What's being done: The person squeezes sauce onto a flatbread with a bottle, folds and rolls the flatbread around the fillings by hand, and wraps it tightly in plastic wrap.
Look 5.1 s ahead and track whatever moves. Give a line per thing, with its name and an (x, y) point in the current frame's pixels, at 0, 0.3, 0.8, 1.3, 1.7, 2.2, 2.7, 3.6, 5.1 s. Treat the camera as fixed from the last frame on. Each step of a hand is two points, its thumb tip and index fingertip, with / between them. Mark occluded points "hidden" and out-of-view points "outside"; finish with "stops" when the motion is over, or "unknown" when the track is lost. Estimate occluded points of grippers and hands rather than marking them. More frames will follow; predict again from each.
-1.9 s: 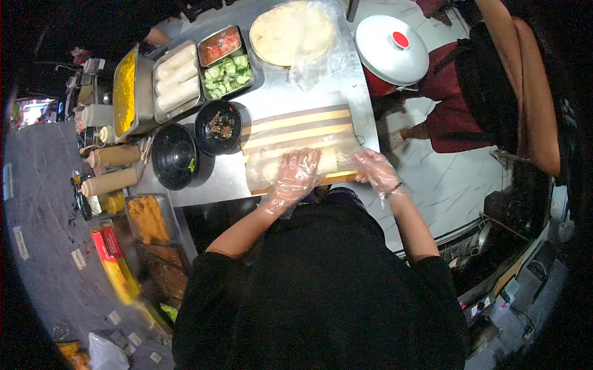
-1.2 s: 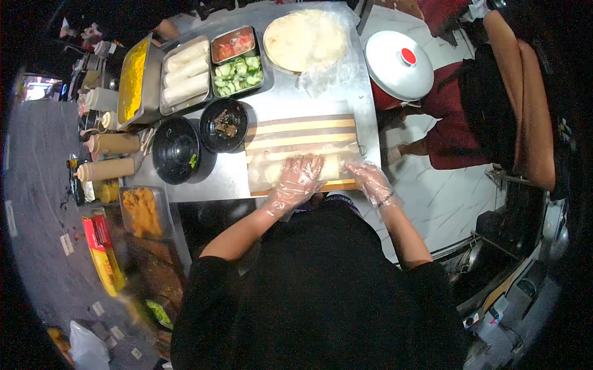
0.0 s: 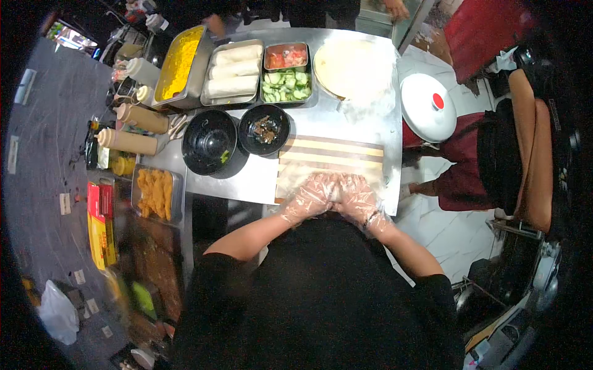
left hand: (333, 202)/(336, 174) (310, 197)/(314, 172) (288, 169)/(282, 166) (271, 170)/(262, 163) (329, 202)/(329, 172) (313, 188)/(319, 175) (336, 196)/(340, 172) (336, 197)/(342, 170) (339, 200)/(339, 170)
right hand: (334, 203)/(339, 175) (334, 202)/(341, 176) (335, 200)/(342, 175) (335, 202)/(344, 175) (334, 201)/(342, 174) (339, 199)/(348, 177) (341, 194)/(350, 172) (376, 187)/(382, 182) (375, 182)/(364, 176)

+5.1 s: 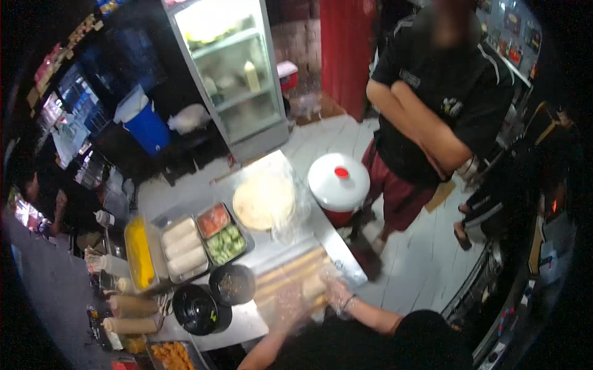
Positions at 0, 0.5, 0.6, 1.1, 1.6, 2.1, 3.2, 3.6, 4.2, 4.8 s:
rolled flatbread wrap: (304, 292) (305, 290) (309, 290) (298, 293) stops
clear plastic wrap sheet: (296, 279) (296, 281) (297, 280) (279, 283) stops
left hand: (314, 300)/(298, 281) (312, 298)/(298, 281) (310, 300)/(299, 281) (307, 296)/(297, 280) (310, 294)/(303, 275) (296, 260)/(302, 248) (275, 327)/(265, 321) (269, 320)/(255, 324) (268, 303)/(262, 302) (279, 300)/(268, 292)
right hand: (326, 274)/(315, 276) (324, 275)/(320, 266) (322, 270)/(323, 272) (310, 291)/(312, 265) (315, 292)/(314, 271) (317, 293)/(309, 279) (308, 300)/(297, 282) stops

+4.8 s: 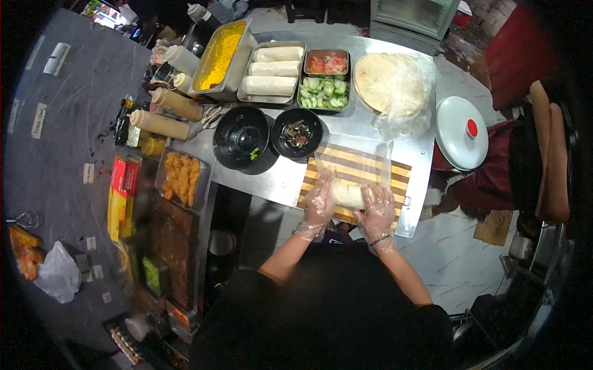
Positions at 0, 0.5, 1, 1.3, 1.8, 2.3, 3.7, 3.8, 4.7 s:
rolled flatbread wrap: (351, 195) (352, 195) (354, 209) stops
clear plastic wrap sheet: (353, 173) (353, 172) (357, 183) (359, 183) (361, 183) (362, 183) (356, 184) stops
left hand: (333, 187)/(331, 170) (341, 203)/(347, 178) (324, 186)/(315, 175) (341, 169)/(325, 160) (347, 163)/(337, 159) (345, 157)/(342, 152) (343, 215)/(339, 192) (345, 220)/(348, 190) (315, 215)/(314, 210)
right hand: (359, 210)/(365, 184) (360, 209)/(366, 186) (366, 224)/(370, 199) stops

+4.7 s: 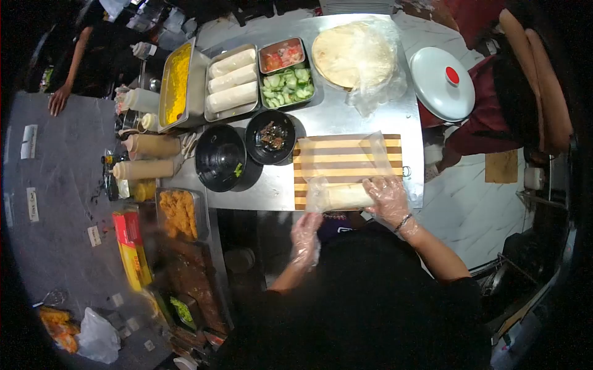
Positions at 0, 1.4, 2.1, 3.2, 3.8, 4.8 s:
rolled flatbread wrap: (351, 195) (355, 195) (352, 194) (356, 195) (368, 192) (354, 187)
clear plastic wrap sheet: (346, 171) (353, 168) (348, 168) (358, 166) (361, 167) (350, 165)
left hand: (315, 213)/(313, 208) (349, 211)/(350, 173) (327, 184)/(310, 168) (347, 215)/(341, 178) (349, 204)/(354, 176) (345, 201)/(323, 166)
right hand: (368, 207)/(365, 180) (367, 205)/(364, 179) (357, 206)/(338, 188) (358, 208)/(342, 187) (378, 218)/(396, 179) (367, 196)/(371, 172)

